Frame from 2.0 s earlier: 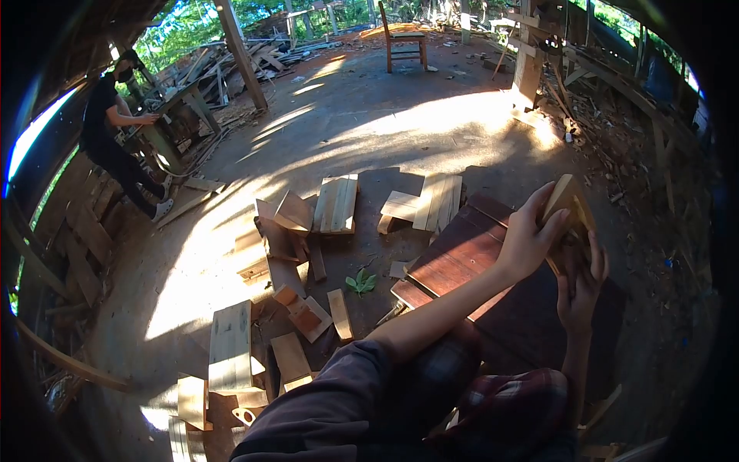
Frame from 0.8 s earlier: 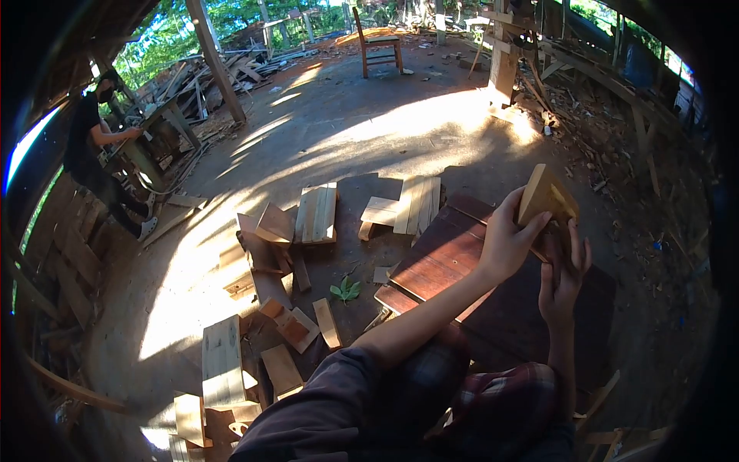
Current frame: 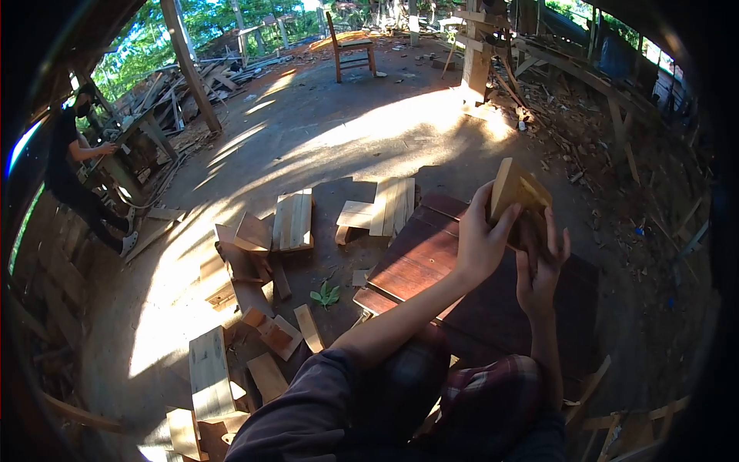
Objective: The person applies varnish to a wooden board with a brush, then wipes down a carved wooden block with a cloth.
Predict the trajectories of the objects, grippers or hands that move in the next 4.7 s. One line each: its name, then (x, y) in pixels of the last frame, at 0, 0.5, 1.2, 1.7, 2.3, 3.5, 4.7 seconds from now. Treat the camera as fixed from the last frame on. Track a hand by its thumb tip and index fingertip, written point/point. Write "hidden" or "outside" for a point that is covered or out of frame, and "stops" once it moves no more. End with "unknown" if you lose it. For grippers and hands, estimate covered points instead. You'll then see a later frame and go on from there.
carved wooden block: (520, 196) (515, 190) (522, 191) (517, 187) (525, 189) (533, 201) (531, 214)
folded reddish-brown sanding cloth: (530, 234) (526, 234) (534, 227) (527, 228) (535, 232) (547, 235) (540, 259)
left hand: (515, 204)/(502, 181) (508, 198)/(496, 177) (515, 201)/(499, 172) (506, 196)/(493, 168) (512, 198)/(499, 171) (508, 228)/(515, 189) (518, 215)/(516, 196)
right hand: (521, 251)/(524, 221) (515, 241)/(521, 216) (520, 240)/(523, 211) (519, 241)/(523, 209) (524, 241)/(525, 213) (533, 242)/(545, 214) (536, 273)/(535, 243)

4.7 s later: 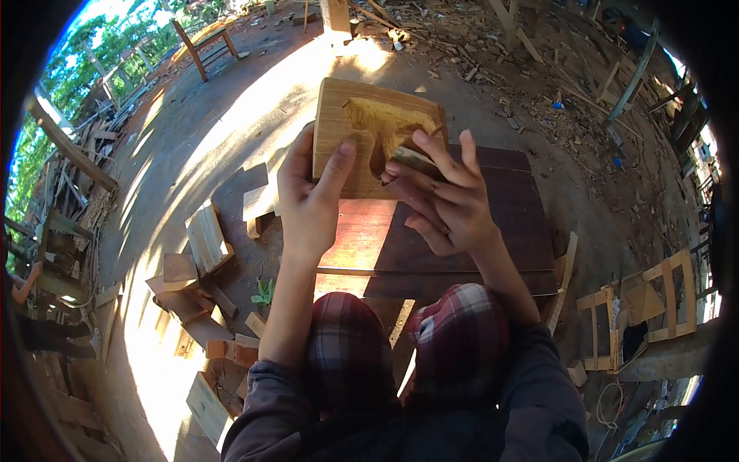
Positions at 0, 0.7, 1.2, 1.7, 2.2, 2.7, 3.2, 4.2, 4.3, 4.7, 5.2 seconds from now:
carved wooden block: (376, 136) (381, 143) (380, 138) (379, 141) (385, 141) (364, 127) (335, 119) (302, 118) (302, 121) (280, 124) (280, 125)
folded reddish-brown sanding cloth: (413, 185) (438, 147) (413, 174) (425, 149) (435, 142) (397, 176) (394, 157) (333, 129) (327, 125) (321, 155) (316, 171)
left hand: (353, 146)/(350, 124) (351, 145)/(347, 125) (351, 143)/(346, 123) (348, 143)/(341, 123) (353, 141)/(343, 119) (345, 142)/(330, 119) (322, 142)/(301, 118) (298, 144)/(279, 124) (297, 147)/(282, 125) (265, 150)/(257, 129) (266, 148)/(260, 128)
right hand: (410, 207)/(402, 166) (419, 177)/(409, 147) (406, 185)/(399, 152) (406, 177)/(401, 147) (413, 175)/(409, 142) (391, 197)/(380, 167) (386, 177)/(377, 147) (327, 154)/(319, 113) (324, 153)/(316, 114) (320, 176)/(307, 134) (313, 198)/(301, 156)

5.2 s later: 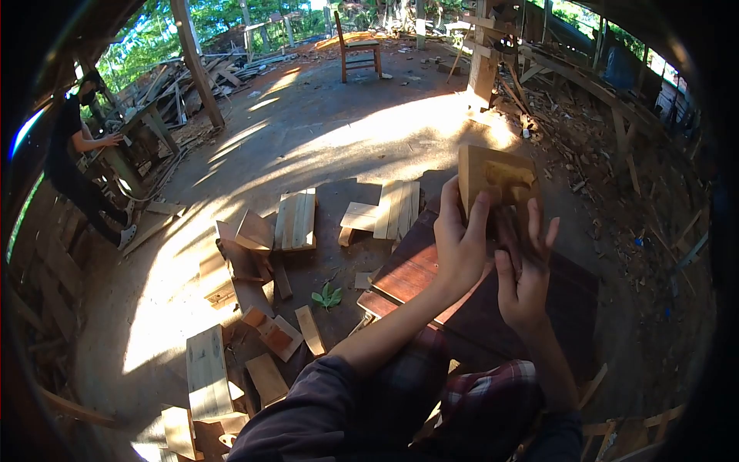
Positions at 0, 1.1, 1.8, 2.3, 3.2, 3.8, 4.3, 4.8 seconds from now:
carved wooden block: (498, 184) (517, 187) (521, 189) (509, 188) (523, 196) (527, 203) (526, 204) (544, 221)
folded reddish-brown sanding cloth: (510, 231) (530, 223) (534, 221) (520, 231) (542, 241) (540, 241) (537, 240) (568, 235)
left hand: (484, 194)/(477, 175) (505, 204)/(482, 171) (506, 204)/(487, 176) (497, 199)/(484, 182) (492, 206)/(487, 181) (496, 202)/(498, 186) (502, 199)/(501, 186) (525, 222)/(519, 197)
right hand: (502, 249)/(500, 214) (531, 244)/(522, 212) (533, 238)/(526, 207) (522, 246)/(516, 216) (548, 262)/(539, 236) (527, 264)/(534, 229) (528, 257)/(530, 227) (566, 248)/(561, 223)

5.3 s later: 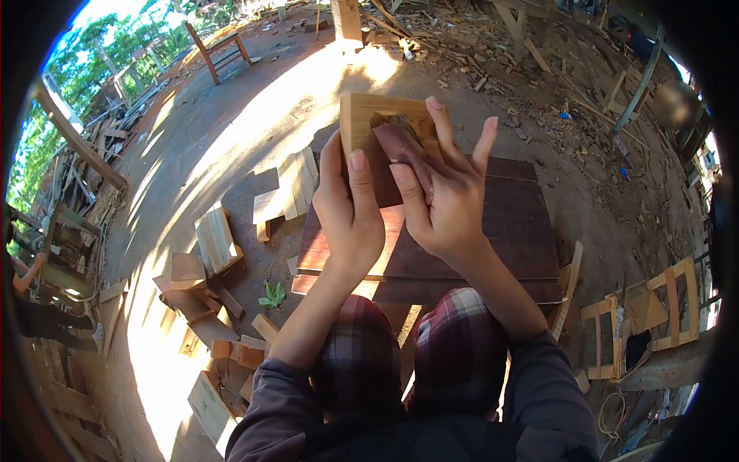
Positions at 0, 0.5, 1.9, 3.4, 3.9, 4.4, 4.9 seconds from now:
carved wooden block: (387, 136) (395, 123) (398, 170) (352, 205) (359, 205) (368, 209) (371, 211)
folded reddish-brown sanding cloth: (403, 149) (427, 170) (444, 142) (415, 194) (416, 205) (411, 228) (411, 231)
left hand: (357, 153)/(341, 124) (401, 162)/(360, 111) (382, 152)/(395, 153) (329, 154)/(383, 154) (329, 154)/(384, 152) (343, 163)/(387, 152) (347, 157)/(390, 155)
right hand: (399, 163)/(390, 131) (456, 137)/(402, 125) (438, 139)/(433, 133) (413, 217)/(407, 195) (415, 227)/(405, 202) (410, 248)/(396, 222) (411, 256)/(402, 237)

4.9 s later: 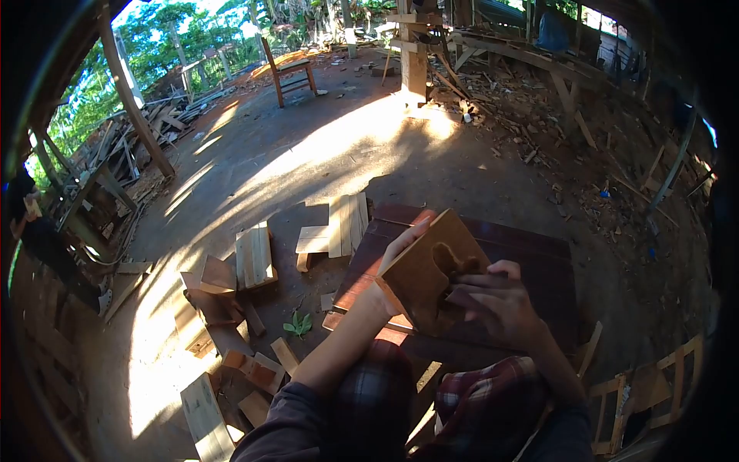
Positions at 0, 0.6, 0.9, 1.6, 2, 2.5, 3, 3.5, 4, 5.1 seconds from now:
carved wooden block: (434, 271) (431, 271) (427, 271) (422, 273) (420, 269) (415, 272) (424, 267) (426, 267) (419, 265) (422, 258)
folded reddish-brown sanding cloth: (465, 295) (463, 305) (470, 290) (467, 292) (466, 284) (476, 277) (479, 274) (475, 281) (478, 271) (466, 274)
left hand: (423, 220)/(460, 226) (422, 222)/(449, 216) (422, 222)/(450, 219) (409, 212)/(455, 227) (411, 214)/(455, 222) (409, 215)/(446, 226) (408, 211)/(453, 214) (403, 216)/(450, 219) (400, 214)/(448, 211) (403, 207)/(442, 206)
right hand: (460, 316)/(457, 298) (459, 319)/(460, 304) (465, 312)/(467, 300) (465, 308)/(458, 296) (467, 302)/(458, 288) (469, 298)/(466, 282) (471, 297)/(466, 279) (465, 307)/(455, 291) (471, 299)/(464, 280) (456, 305)/(449, 282)

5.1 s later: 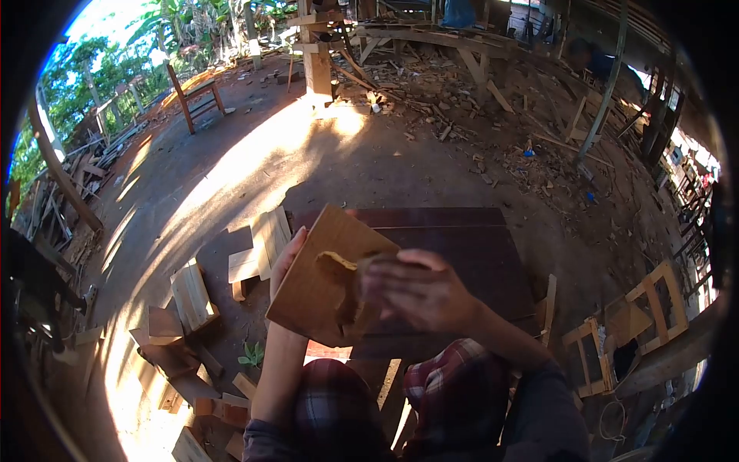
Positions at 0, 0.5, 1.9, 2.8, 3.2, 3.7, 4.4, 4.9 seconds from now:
carved wooden block: (330, 275) (331, 270) (324, 247) (311, 244) (316, 243) (321, 234) (426, 104) (347, 216)
folded reddish-brown sanding cloth: (383, 278) (387, 258) (355, 299) (337, 269) (339, 258) (348, 257) (512, 211) (386, 231)
left hand: (298, 225)/(338, 215) (301, 228)/(336, 223) (270, 233)/(332, 205) (271, 233)/(306, 210) (273, 230)/(313, 208) (293, 214)/(320, 207) (404, 92)/(418, 98) (308, 189)/(349, 175)
right hand: (382, 313)/(367, 292) (379, 292)/(370, 272) (364, 310)/(356, 292) (343, 288)/(326, 264) (338, 285)/(320, 263) (356, 274)/(348, 248) (519, 211)/(517, 195) (390, 263)/(373, 228)

